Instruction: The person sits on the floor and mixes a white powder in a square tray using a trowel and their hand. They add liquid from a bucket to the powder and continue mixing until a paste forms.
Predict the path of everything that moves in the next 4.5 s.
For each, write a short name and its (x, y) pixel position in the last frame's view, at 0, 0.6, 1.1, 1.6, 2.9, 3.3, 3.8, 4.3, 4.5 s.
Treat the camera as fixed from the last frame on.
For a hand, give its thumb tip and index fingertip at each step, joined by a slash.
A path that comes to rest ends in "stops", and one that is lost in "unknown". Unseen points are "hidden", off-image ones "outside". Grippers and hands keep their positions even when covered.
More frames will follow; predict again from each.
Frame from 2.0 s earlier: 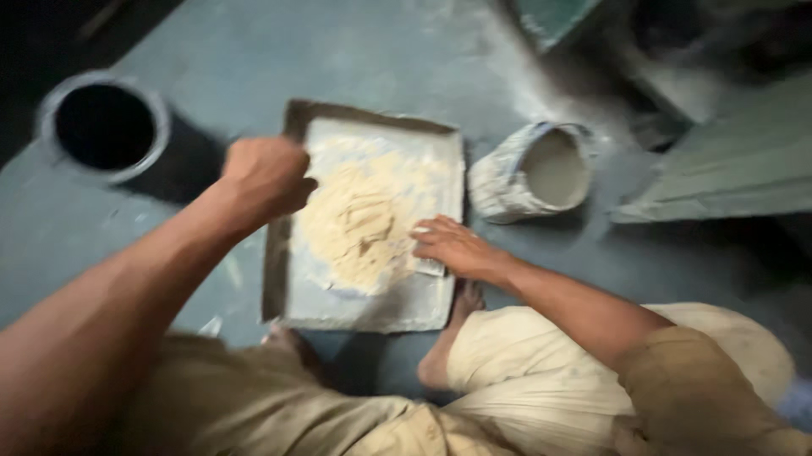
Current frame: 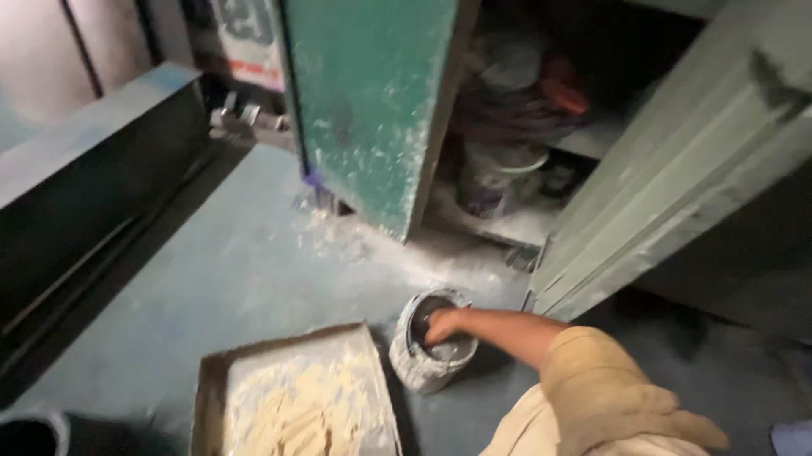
gray putty lump: hidden hidden hidden hidden (462, 286) (464, 277) (316, 369) (292, 439) (292, 439)
left hand: outside outside outside outside outside/(230, 439) outside/(225, 448) (222, 428)/(191, 434) (243, 447)/(211, 453) (244, 452)/outside

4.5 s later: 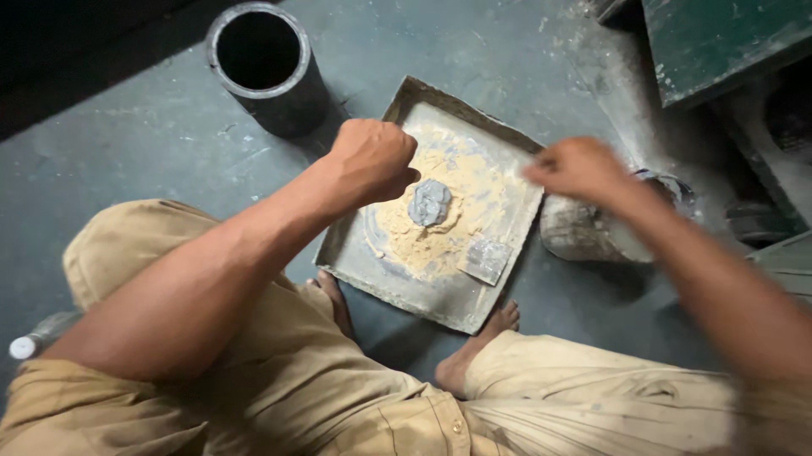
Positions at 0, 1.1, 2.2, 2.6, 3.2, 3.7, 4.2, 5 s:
gray putty lump: hidden hidden hidden (618, 225) (704, 214) (732, 208) stops
left hand: (414, 182)/(389, 167) (401, 196)/(383, 181) (397, 195)/(374, 181) (402, 192)/(383, 178) (416, 195)/(403, 174) (404, 173)/(411, 172) (408, 175)/(411, 170) (418, 162)/(394, 159)
right hand: (525, 180)/(544, 176) (569, 237)/(570, 237) (597, 241)/(586, 232) (620, 235)/(596, 219) (739, 203)/(695, 197) (787, 193)/(731, 191) (782, 190)/(727, 189) (799, 184)/(766, 187)

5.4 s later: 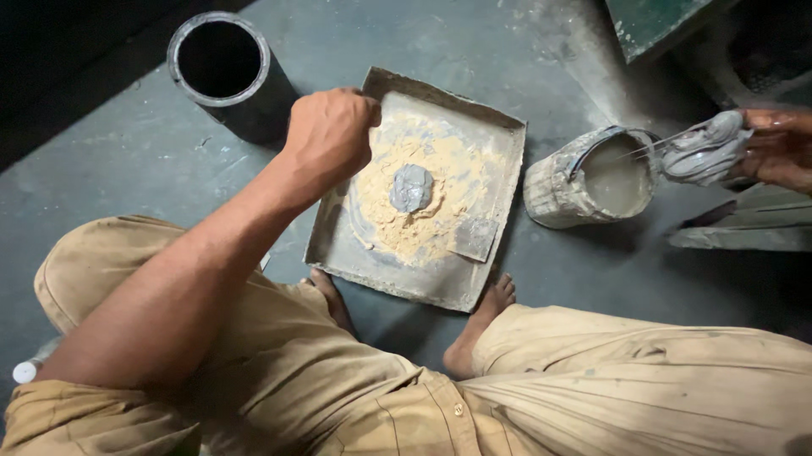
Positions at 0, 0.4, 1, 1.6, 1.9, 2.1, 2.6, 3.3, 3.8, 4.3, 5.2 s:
dark cylindrical can: (231, 75) (231, 75) (231, 75) (231, 75) (231, 75) (231, 75) (231, 75) (231, 75) (231, 75) (231, 75) (250, 102)
flat metal scraper: (473, 237) (473, 237) (473, 237) (473, 237) (470, 243) (470, 240) (458, 227) (434, 175) (391, 190) (428, 207) (482, 158)
gray putty lump: (411, 187) (411, 187) (411, 187) (411, 187) (411, 187) (411, 187) (411, 187) (389, 175) (387, 175) (400, 185) (421, 193)
gray putty lump: (704, 149) (708, 151) (441, 162) (413, 200) (413, 200) (413, 200) (413, 200) (408, 195) hidden hidden hidden
left hand: (366, 127)/(369, 126) (350, 124)/(352, 123) (355, 92)/(333, 90) (335, 82)/(314, 76) (316, 66)/(297, 52) (317, 59)/(300, 47) (351, 88)/(326, 78) (333, 74)/(305, 66) (345, 77)/(318, 71) (159, 11)/outside (210, 79)/(211, 49)
right hand: (738, 123)/(702, 133) (724, 135)/(695, 135) (464, 185)/(440, 157) (432, 197)/(452, 187) (470, 260)/(470, 216) (470, 255)/(470, 221) (447, 199)/(451, 208) (435, 159)/(432, 157) (401, 197)/(401, 200) (445, 212)/(434, 208) (494, 164)/(489, 152)

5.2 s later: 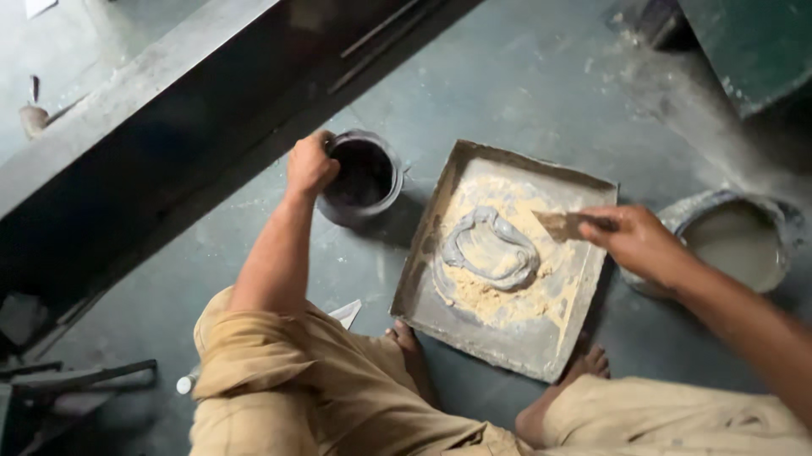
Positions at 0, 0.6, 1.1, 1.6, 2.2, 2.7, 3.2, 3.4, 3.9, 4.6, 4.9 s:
dark cylindrical can: (358, 177) (409, 250) (426, 250) (442, 248) (439, 240) (442, 238) (443, 240) (442, 242) (445, 241) (439, 245) (440, 246)
flat metal scraper: (567, 225) (557, 228) (557, 229) (556, 237) (550, 254) (553, 258) stops
left hand: (330, 161)/(333, 139) (391, 203)/(411, 206) (410, 213)/(420, 215) (442, 218)/(442, 215) (459, 233)/(460, 219) (463, 239)/(465, 228) (466, 241)/(468, 233) (466, 242)/(468, 234) (467, 242)/(469, 236) (466, 249)/(466, 242) (466, 250)/(466, 242)
right hand: (582, 231)/(577, 217) (560, 235)/(549, 223) (554, 235)/(545, 225) (554, 249)/(547, 240) (557, 268)/(552, 257) (567, 276)/(552, 262) (562, 275)/(552, 266) (562, 278)/(554, 273) (561, 282)/(555, 281) (563, 279)/(554, 275) (560, 278)/(552, 272)

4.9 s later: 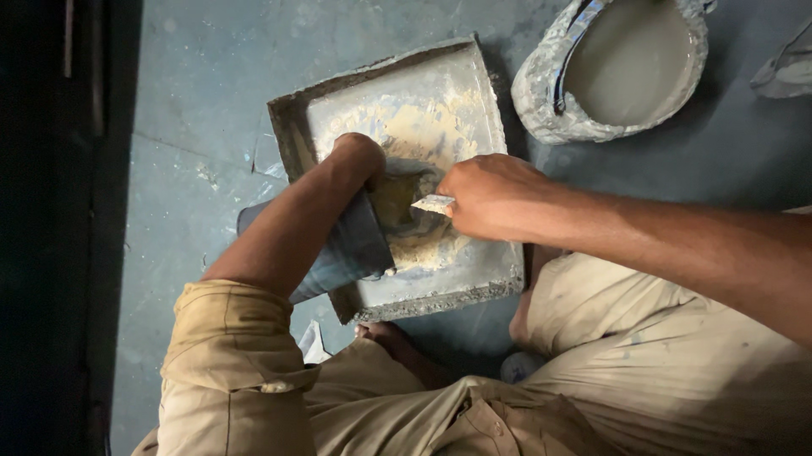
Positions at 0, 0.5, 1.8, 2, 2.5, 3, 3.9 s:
dark cylindrical can: (322, 243) (323, 244) (324, 243) (324, 242) (325, 244) (325, 243) (257, 278)
flat metal scraper: (434, 204) (435, 204) (441, 207) (438, 208) (439, 207) (440, 208) (411, 175)
left hand: (369, 193)/(366, 180) (369, 193)/(365, 182) (372, 196)/(367, 184) (372, 195)/(367, 184) (372, 194)/(367, 184) (372, 194)/(366, 185) (243, 226)/(270, 216)
right hand: (452, 211)/(445, 202) (453, 211)/(448, 201) (462, 215)/(453, 203) (461, 217)/(456, 207) (463, 216)/(456, 205) (459, 217)/(453, 204) (416, 193)/(417, 186)

